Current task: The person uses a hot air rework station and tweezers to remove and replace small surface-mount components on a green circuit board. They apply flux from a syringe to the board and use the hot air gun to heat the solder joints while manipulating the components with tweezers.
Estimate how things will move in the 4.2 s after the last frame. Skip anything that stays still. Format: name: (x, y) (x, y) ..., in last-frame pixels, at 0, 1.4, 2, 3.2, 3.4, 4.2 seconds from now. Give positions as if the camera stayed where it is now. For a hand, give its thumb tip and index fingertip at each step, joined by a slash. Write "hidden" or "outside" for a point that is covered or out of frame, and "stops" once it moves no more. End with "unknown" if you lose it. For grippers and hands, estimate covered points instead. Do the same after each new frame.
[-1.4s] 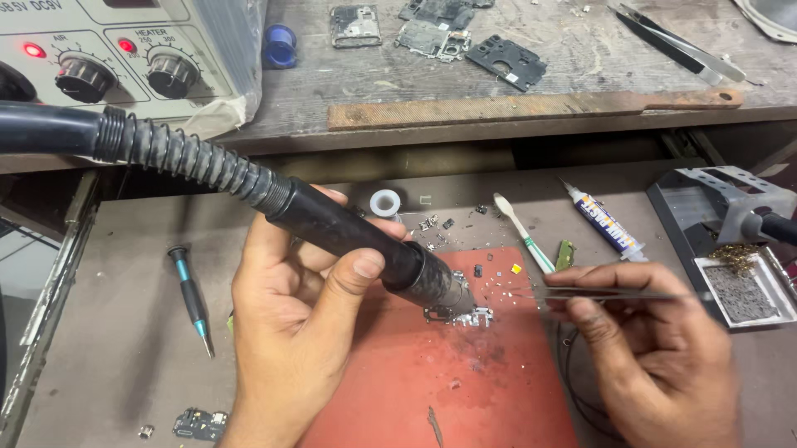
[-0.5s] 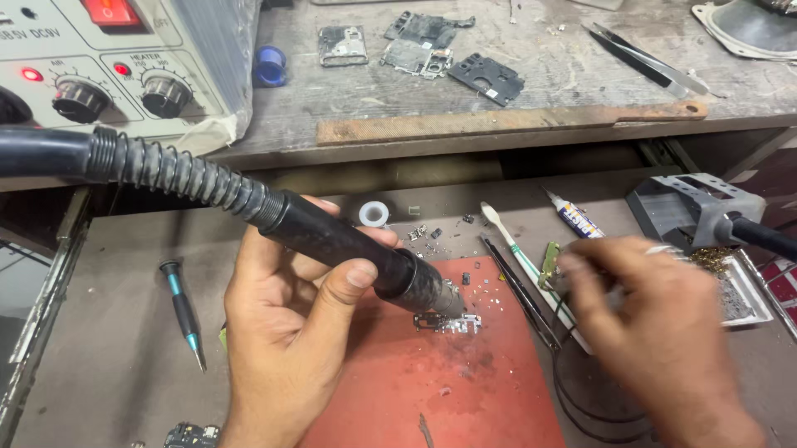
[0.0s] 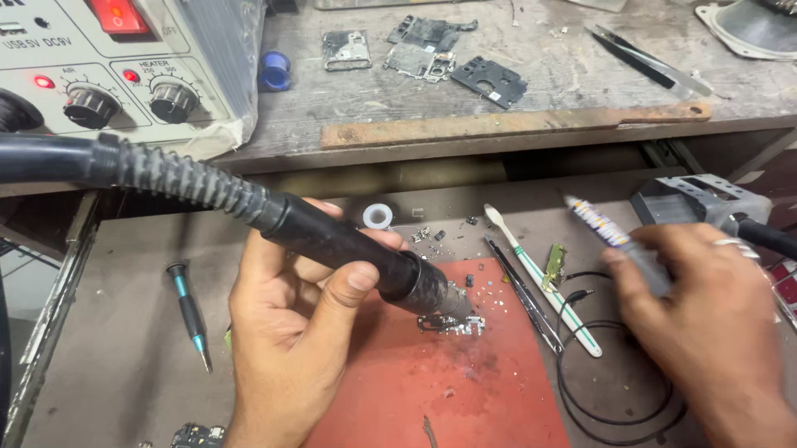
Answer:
flux paste syringe: (616, 239) (579, 327) (574, 328) (584, 330) stops
right hand: (618, 261)/(647, 245) (618, 350)/(608, 327) (614, 354)/(604, 325) (627, 354)/(614, 331) stops

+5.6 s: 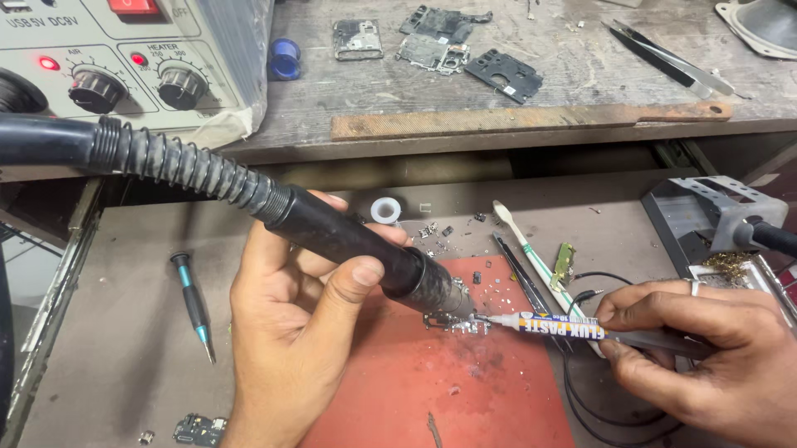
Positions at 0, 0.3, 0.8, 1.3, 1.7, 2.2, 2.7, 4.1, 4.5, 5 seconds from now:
straight metal tweezers: (530, 291) (530, 291) (530, 291) (530, 291) (530, 291) (530, 291) (550, 268) (580, 304) stops
flux paste syringe: (579, 329) (583, 329) (589, 328) (624, 260) (584, 231) stops
left hand: (371, 262)/(338, 209) (372, 261)/(339, 208) (371, 260)/(337, 207) (374, 259)/(341, 208) (376, 260)/(346, 209) (376, 260)/(345, 208) (377, 263)/(347, 207) (384, 264)/(354, 213) stops
right hand: (616, 350)/(610, 322) (617, 350)/(612, 323) (622, 350)/(619, 325) (643, 286)/(652, 259) (597, 267)/(622, 244) (546, 297)/(561, 268) (555, 287)/(565, 228) (563, 317)/(564, 294) (558, 320)/(561, 297) (555, 321)/(558, 303)

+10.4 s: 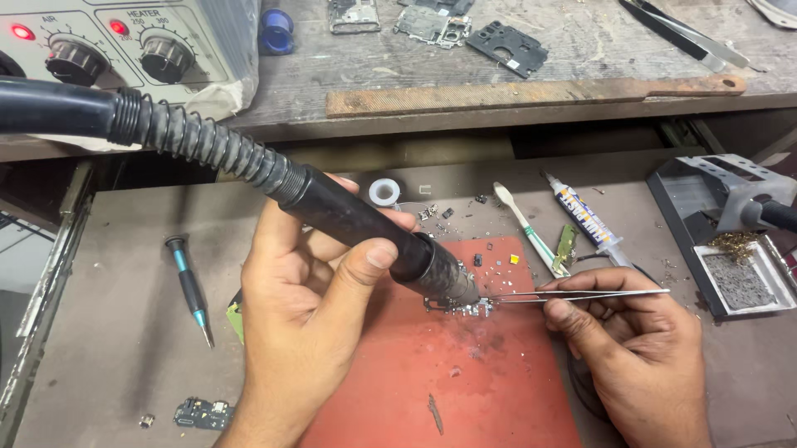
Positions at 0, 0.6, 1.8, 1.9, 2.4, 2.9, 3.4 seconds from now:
straight metal tweezers: (580, 295) (580, 294) (581, 295) (581, 295) (584, 295) (597, 291) (595, 289)
left hand: (383, 242)/(351, 193) (381, 243)/(350, 194) (380, 243)/(348, 194) (380, 242)/(348, 191) (378, 243)/(347, 194) (380, 242)/(348, 193) (395, 212)/(359, 156)
right hand: (554, 306)/(560, 288) (553, 307)/(560, 288) (555, 305)/(561, 287) (556, 306)/(559, 288) (555, 305)/(563, 286) (568, 299)/(578, 282) (568, 303)/(581, 281)

